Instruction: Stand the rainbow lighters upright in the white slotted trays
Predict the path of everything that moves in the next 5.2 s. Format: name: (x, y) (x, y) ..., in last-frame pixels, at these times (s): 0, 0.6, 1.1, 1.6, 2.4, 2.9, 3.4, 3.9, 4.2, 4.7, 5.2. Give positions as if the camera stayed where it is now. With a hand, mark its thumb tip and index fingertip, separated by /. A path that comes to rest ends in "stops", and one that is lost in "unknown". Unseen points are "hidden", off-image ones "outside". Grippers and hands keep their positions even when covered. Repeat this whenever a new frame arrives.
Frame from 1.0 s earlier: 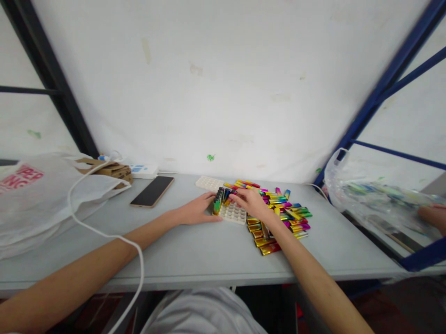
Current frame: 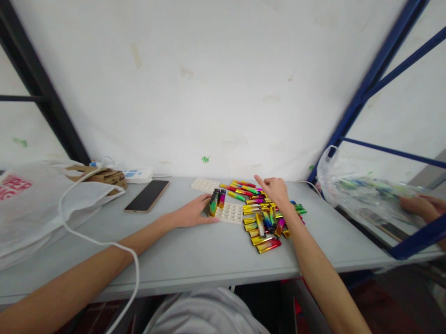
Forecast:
green and gold lighter: hidden (256, 188) (244, 189) (244, 192) (240, 193) (229, 204) (222, 204) stops
right hand: (254, 179)/(261, 191) (252, 187)/(253, 185) (242, 179)/(242, 187) (234, 187)/(243, 197) (229, 189)/(236, 199) (223, 200)/(234, 207) (220, 203)/(227, 207) (248, 182)/(248, 191) (259, 176)/(263, 187) (259, 192)/(255, 191) (257, 190)/(255, 193)

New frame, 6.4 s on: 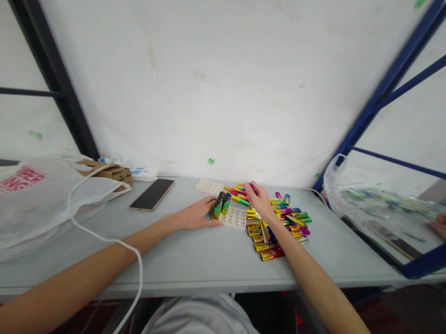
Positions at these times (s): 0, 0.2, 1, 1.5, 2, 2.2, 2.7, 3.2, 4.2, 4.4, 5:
pink and gold lighter: (251, 193) (248, 194) (247, 196) (235, 209) (225, 208) stops
blue and gold lighter: hidden hidden hidden hidden hidden hidden hidden (274, 235) (269, 228) (270, 231) (271, 201)

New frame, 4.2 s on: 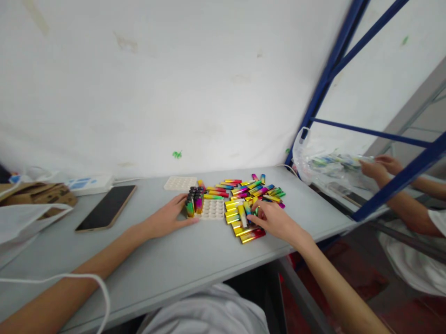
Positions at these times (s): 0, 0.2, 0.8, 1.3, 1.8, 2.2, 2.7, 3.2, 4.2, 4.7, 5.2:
white slotted tray: (207, 209) (207, 209) (208, 210) (208, 210) (208, 211) (207, 210) (207, 210) (208, 212) (208, 211) (207, 210) (198, 216)
blue and gold lighter: (249, 212) (250, 214) (244, 187) (211, 188) (218, 189) (217, 190) (213, 193) (193, 212) (178, 224) stops
left hand: (197, 220)/(196, 201) (198, 220)/(197, 200) (200, 221)/(199, 200) (199, 222)/(200, 198) (200, 223)/(200, 198) (200, 222)/(200, 197) (200, 222)/(199, 198) (200, 222)/(200, 197) (199, 222)/(199, 198) (199, 221)/(198, 198) (186, 230)/(188, 202)
right hand: (249, 217)/(253, 216) (250, 217)/(251, 213) (238, 185)/(236, 186) (208, 178)/(205, 183) (210, 185)/(221, 195) (211, 186)/(220, 195) (207, 187)/(215, 196) (201, 201)/(211, 208) (220, 169)/(230, 180) (219, 193)/(217, 190) (213, 201)/(215, 199)

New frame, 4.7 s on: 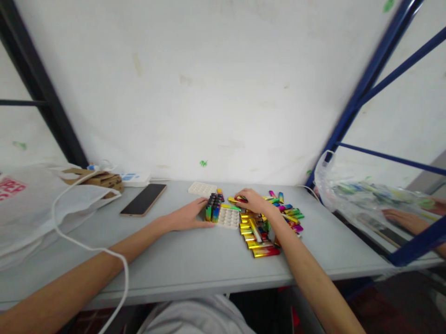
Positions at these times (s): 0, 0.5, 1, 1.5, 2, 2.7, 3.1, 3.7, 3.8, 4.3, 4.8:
white slotted tray: (223, 218) (214, 222) (223, 215) (221, 214) (222, 215) (219, 218) (221, 218) (219, 219) (221, 220) (211, 218) (209, 218)
green and gold lighter: (231, 207) (233, 208) (239, 192) (234, 194) (237, 197) (238, 193) (226, 201) (222, 204) (223, 204) (215, 201) (215, 201)
left hand: (215, 227)/(216, 205) (203, 233)/(207, 208) (215, 226)/(212, 206) (215, 225)/(213, 204) (215, 225)/(214, 205) (211, 227)/(212, 207) (213, 227)/(213, 207) (212, 227)/(212, 208) (213, 226)/(212, 208) (202, 226)/(202, 202) (201, 226)/(202, 203)
right hand: (235, 204)/(233, 201) (229, 211)/(231, 209) (235, 192)/(235, 192) (230, 188)/(230, 197) (230, 191)/(236, 201) (231, 188)/(236, 199) (223, 196)/(232, 205) (220, 209)/(225, 211) (222, 208)/(226, 208) (239, 180)/(247, 201) (227, 200)/(223, 200)

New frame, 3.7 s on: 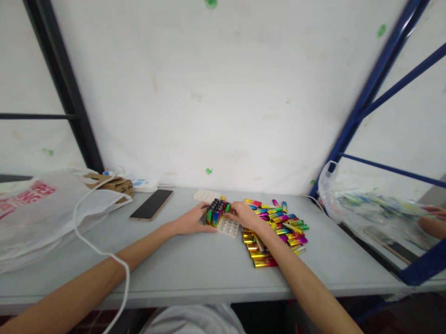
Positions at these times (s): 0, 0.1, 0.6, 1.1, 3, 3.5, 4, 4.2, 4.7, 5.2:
white slotted tray: (224, 225) (226, 226) (216, 223) (214, 223) (216, 220) (226, 221) stops
red and gold lighter: (224, 199) (224, 199) (224, 199) (228, 201) (238, 211) stops
silver and gold lighter: hidden hidden hidden hidden (268, 204) (266, 190) (252, 194) (251, 197) (248, 195) (243, 202)
left hand: (216, 232)/(217, 213) (217, 231)/(217, 213) (207, 231)/(208, 208) (206, 231)/(207, 208) (210, 229)/(209, 206) (220, 229)/(219, 215) (220, 230)/(220, 214) (220, 229)/(219, 214) (220, 229)/(221, 212) (220, 229)/(220, 210)
right hand: (224, 215)/(230, 217) (226, 214)/(230, 214) (244, 187)/(251, 208) (232, 207)/(228, 206) (270, 207)/(266, 207) (265, 189)/(263, 183) (254, 192)/(253, 192) (248, 195)/(251, 201) (243, 188)/(249, 200) (235, 199)/(245, 209)

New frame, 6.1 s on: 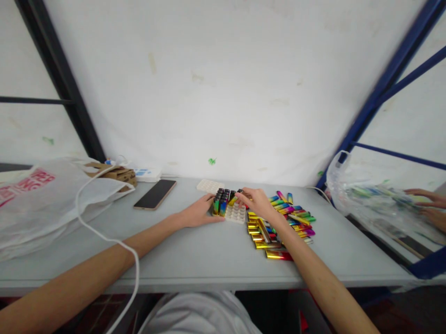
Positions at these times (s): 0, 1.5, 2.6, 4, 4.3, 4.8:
red and gold lighter: hidden hidden (260, 193) (257, 188) (256, 189) (249, 191)
right hand: (234, 195)/(241, 204) (259, 192)/(255, 187) (259, 196)/(258, 196) (254, 176)/(257, 191) (252, 179)/(256, 192) (247, 180)/(241, 188)

